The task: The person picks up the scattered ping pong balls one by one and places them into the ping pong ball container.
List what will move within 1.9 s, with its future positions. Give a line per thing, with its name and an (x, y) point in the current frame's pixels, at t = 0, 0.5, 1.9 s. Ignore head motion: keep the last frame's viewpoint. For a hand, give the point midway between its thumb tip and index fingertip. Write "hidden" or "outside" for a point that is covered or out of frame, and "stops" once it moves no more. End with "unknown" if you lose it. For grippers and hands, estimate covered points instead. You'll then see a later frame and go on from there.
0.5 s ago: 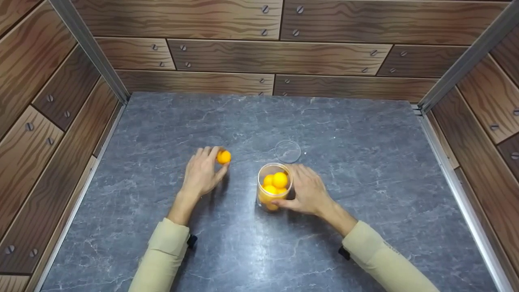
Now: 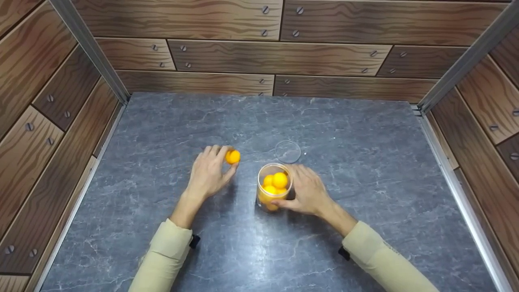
orange ping pong ball: (233, 157) (241, 157) (263, 167)
left hand: (243, 160) (252, 162) (273, 171)

